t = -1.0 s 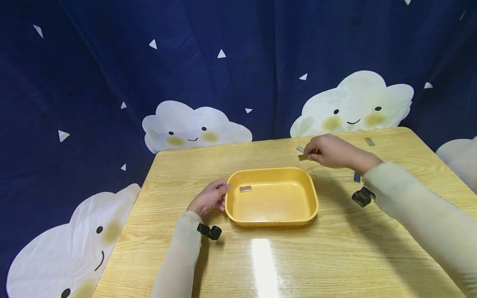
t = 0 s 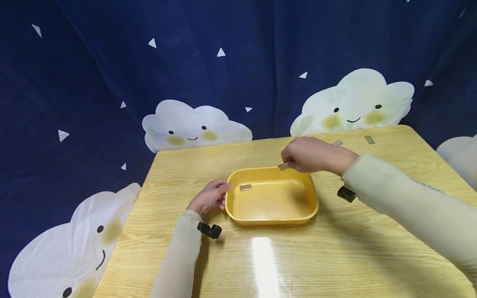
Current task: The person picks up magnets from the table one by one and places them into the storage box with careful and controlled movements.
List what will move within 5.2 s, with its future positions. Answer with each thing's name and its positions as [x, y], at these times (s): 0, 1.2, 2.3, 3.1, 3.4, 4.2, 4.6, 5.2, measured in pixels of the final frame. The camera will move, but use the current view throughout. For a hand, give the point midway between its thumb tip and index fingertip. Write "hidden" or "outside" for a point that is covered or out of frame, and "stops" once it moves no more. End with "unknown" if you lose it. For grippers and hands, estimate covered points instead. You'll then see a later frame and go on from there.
small flat silver magnet: [284, 166] [267, 180] [273, 183] stops
right hand: [295, 165] [275, 179] [281, 180] stops

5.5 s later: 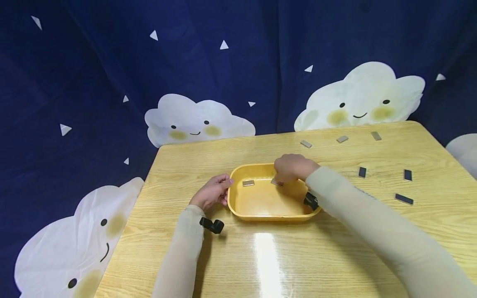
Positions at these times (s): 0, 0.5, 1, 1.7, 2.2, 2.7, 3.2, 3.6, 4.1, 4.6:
right hand: [281, 182] [281, 172] [283, 168] [296, 160] [310, 154] [335, 153] [354, 155] [364, 158] [371, 162] [376, 167]

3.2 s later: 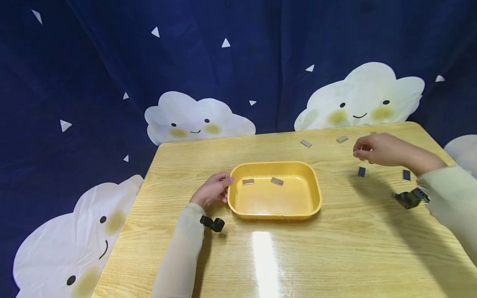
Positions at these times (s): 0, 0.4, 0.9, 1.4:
right hand: [354, 155] [364, 158] [371, 162] [375, 167]

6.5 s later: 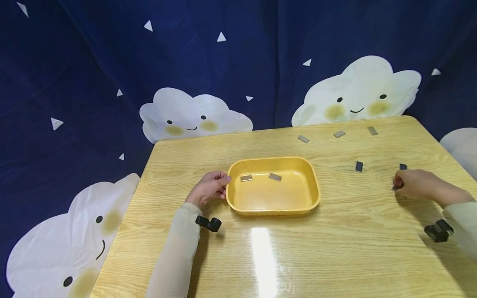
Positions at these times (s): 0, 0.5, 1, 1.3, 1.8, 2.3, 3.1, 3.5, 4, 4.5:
long dark metallic bar magnet: hidden hidden [394, 183] [392, 180] [384, 177] [373, 172] [351, 166] [337, 163] [314, 160] [296, 162]

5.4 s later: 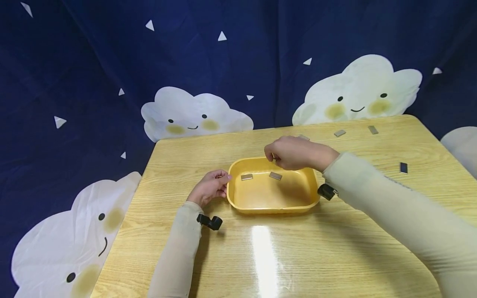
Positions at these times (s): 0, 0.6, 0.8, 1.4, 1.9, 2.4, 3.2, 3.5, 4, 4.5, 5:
long dark metallic bar magnet: hidden hidden hidden [292, 178] [295, 181] [298, 181] [303, 184] stops
right hand: [278, 161] [290, 167] [292, 167] [293, 169] [295, 172] [296, 171] [295, 171] [293, 171] [293, 170] [289, 161] [295, 155]

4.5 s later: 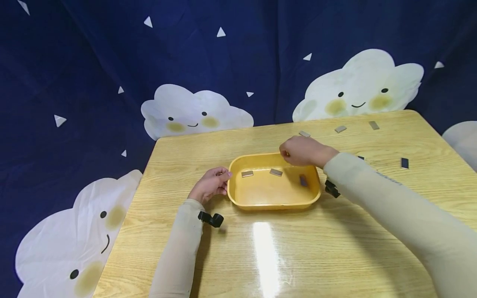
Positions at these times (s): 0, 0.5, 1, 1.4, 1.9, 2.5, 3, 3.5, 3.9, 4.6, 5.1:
right hand: [289, 158] [295, 152] [304, 145] [318, 142] [340, 140] [356, 140] [366, 149] [363, 157] [360, 159] stops

